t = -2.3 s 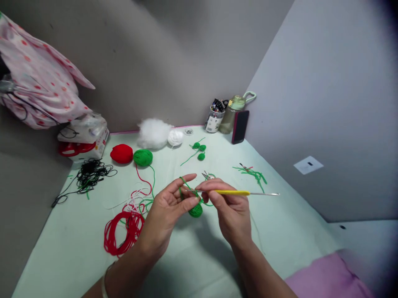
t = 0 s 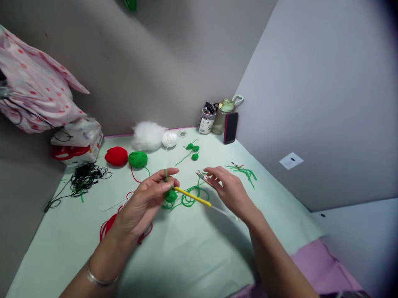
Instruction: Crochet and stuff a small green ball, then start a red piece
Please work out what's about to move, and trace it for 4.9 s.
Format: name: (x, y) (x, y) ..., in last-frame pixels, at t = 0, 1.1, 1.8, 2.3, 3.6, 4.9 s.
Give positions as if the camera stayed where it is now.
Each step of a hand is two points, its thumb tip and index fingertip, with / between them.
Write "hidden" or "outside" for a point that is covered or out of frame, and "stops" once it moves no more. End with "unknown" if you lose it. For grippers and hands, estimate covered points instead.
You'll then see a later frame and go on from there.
yellow-handled crochet hook: (198, 199) (158, 249) (183, 198) (227, 175) (211, 173) (210, 176)
small green crocheted ball: (170, 195) (151, 215) (156, 195) (175, 209) (180, 188) (187, 191)
orange thread snips: (204, 175) (177, 193) (182, 233) stops
loose green yarn: (190, 197) (175, 203) (180, 205) stops
left hand: (174, 182)/(175, 171) (148, 195)/(147, 186) (166, 175)/(165, 167) (192, 189)/(186, 187) (183, 184)/(188, 179) (191, 188)/(194, 184)
right hand: (209, 179)/(202, 173) (178, 199)/(172, 193) (180, 221)/(175, 176) (222, 160)/(214, 152) (200, 168)/(198, 176) (202, 168)/(203, 177)

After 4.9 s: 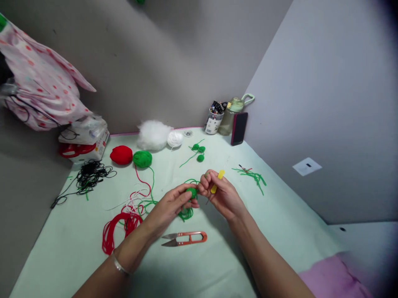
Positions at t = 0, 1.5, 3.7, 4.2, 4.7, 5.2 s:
yellow-handled crochet hook: (218, 181) (224, 166) hidden hidden (135, 242) (221, 183)
small green crocheted ball: (192, 194) (210, 159) (207, 161) stops
loose green yarn: (186, 212) (177, 190) (173, 155) stops
red working yarn: (131, 219) (131, 219) (131, 219) (131, 219) (144, 210) (175, 206)
left hand: (197, 193)/(200, 189) (185, 213)/(192, 196) unknown
right hand: (209, 172)/(209, 182) (219, 165)/(218, 171) unknown

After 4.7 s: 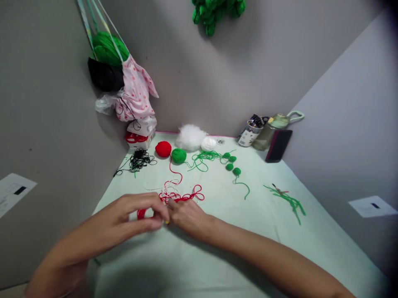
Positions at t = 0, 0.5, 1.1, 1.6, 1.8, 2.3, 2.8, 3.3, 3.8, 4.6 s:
yellow-handled crochet hook: (167, 222) (261, 191) (255, 191) (245, 190) (241, 191) (259, 188) (257, 189) (251, 194) (264, 188) (253, 193)
red working yarn: (180, 197) (224, 190) (235, 179) (241, 177) (241, 175) (244, 181) (235, 169) (238, 173) (245, 170) (239, 179)
left hand: (146, 249)/(150, 233) (162, 190)/(162, 195) (207, 176)/(206, 162) (217, 187)/(214, 169) (220, 188)/(219, 171) (228, 179)/(230, 178) (228, 177)/(229, 186) (229, 175)/(231, 181) (234, 180)/(230, 183) (227, 188)/(231, 188)
right hand: (174, 215)/(170, 219) (247, 197)/(246, 200) (236, 191)/(234, 194) (227, 183)/(225, 183) (220, 181)/(223, 183) (243, 182)/(237, 189) (238, 178)/(236, 188) (232, 186)/(232, 196) (248, 181)/(241, 187) (229, 188)/(230, 192)

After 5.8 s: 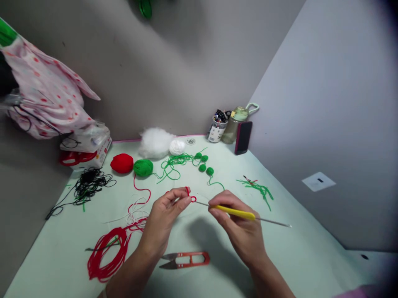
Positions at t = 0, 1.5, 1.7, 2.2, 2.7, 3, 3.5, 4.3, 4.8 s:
yellow-handled crochet hook: (238, 213) (232, 194) (232, 195) (232, 197) (246, 209) (252, 215) (246, 217) (243, 212) (243, 212)
red working yarn: (190, 195) (201, 205) (201, 204) (207, 208) (211, 218) (207, 208) (200, 205) (207, 209) (201, 206)
left hand: (192, 195)/(188, 199) (198, 202)/(200, 212) (199, 204)/(199, 211) (192, 193)/(187, 214) (164, 185)/(184, 229) (197, 198)/(209, 194) (208, 206)/(203, 188) (211, 209)/(208, 190) (206, 205)/(207, 190)
right hand: (210, 206)/(209, 208) (219, 192)/(212, 204) (218, 195)/(211, 203) (217, 195)/(211, 200) (226, 208)/(216, 209) (227, 207)/(219, 210) (217, 209)/(208, 207) (216, 206)/(208, 206) (218, 205)/(211, 205)

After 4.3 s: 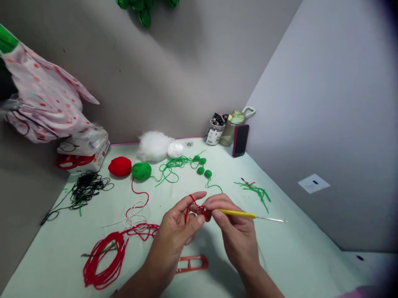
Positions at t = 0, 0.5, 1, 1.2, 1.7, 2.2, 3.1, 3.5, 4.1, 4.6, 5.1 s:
yellow-handled crochet hook: (239, 214) (239, 215) (242, 223) (241, 209) (239, 204) (237, 247) (244, 206) (239, 211) (231, 230) (244, 209) (245, 209)
left hand: (208, 212)/(205, 193) (203, 209)/(205, 193) (206, 211)/(206, 195) (205, 212)/(202, 191) (203, 210)/(204, 193) (203, 208)/(205, 196) (198, 204)/(198, 196) (206, 211)/(203, 196) (204, 210)/(196, 189) (201, 206)/(200, 192) (204, 209)/(203, 194)
right hand: (213, 209)/(205, 209) (215, 209)/(208, 208) (217, 212)/(207, 207) (219, 206)/(211, 208) (221, 203)/(212, 205) (212, 219)/(200, 213) (226, 203)/(219, 206) (214, 207)/(206, 208) (208, 213)/(199, 209) (222, 209)/(211, 209) (224, 209)/(215, 211)

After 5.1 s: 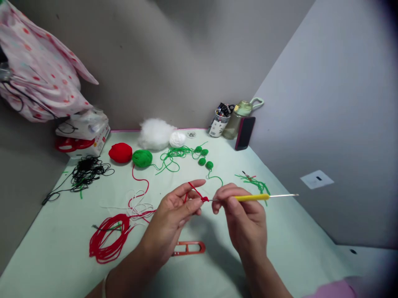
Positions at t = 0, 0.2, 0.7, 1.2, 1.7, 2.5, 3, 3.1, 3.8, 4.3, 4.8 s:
yellow-handled crochet hook: (251, 198) (245, 203) (245, 198) (245, 206) (245, 204) (246, 193) (237, 223) (223, 242) (247, 194) (261, 205) (224, 240)
red working yarn: (205, 199) (206, 199) (202, 199) (204, 198) (205, 198) (202, 199) (197, 192) (196, 193) (207, 200) (207, 199) (195, 193)
right hand: (227, 197)/(219, 199) (217, 197)/(210, 198) (223, 195)/(215, 196) (218, 198)/(210, 199) (219, 198)/(212, 198) (229, 191)/(222, 194) (207, 205)/(200, 202) (206, 206)/(197, 202) (227, 193)/(218, 196) (230, 199)/(218, 198) (207, 208)/(196, 201)

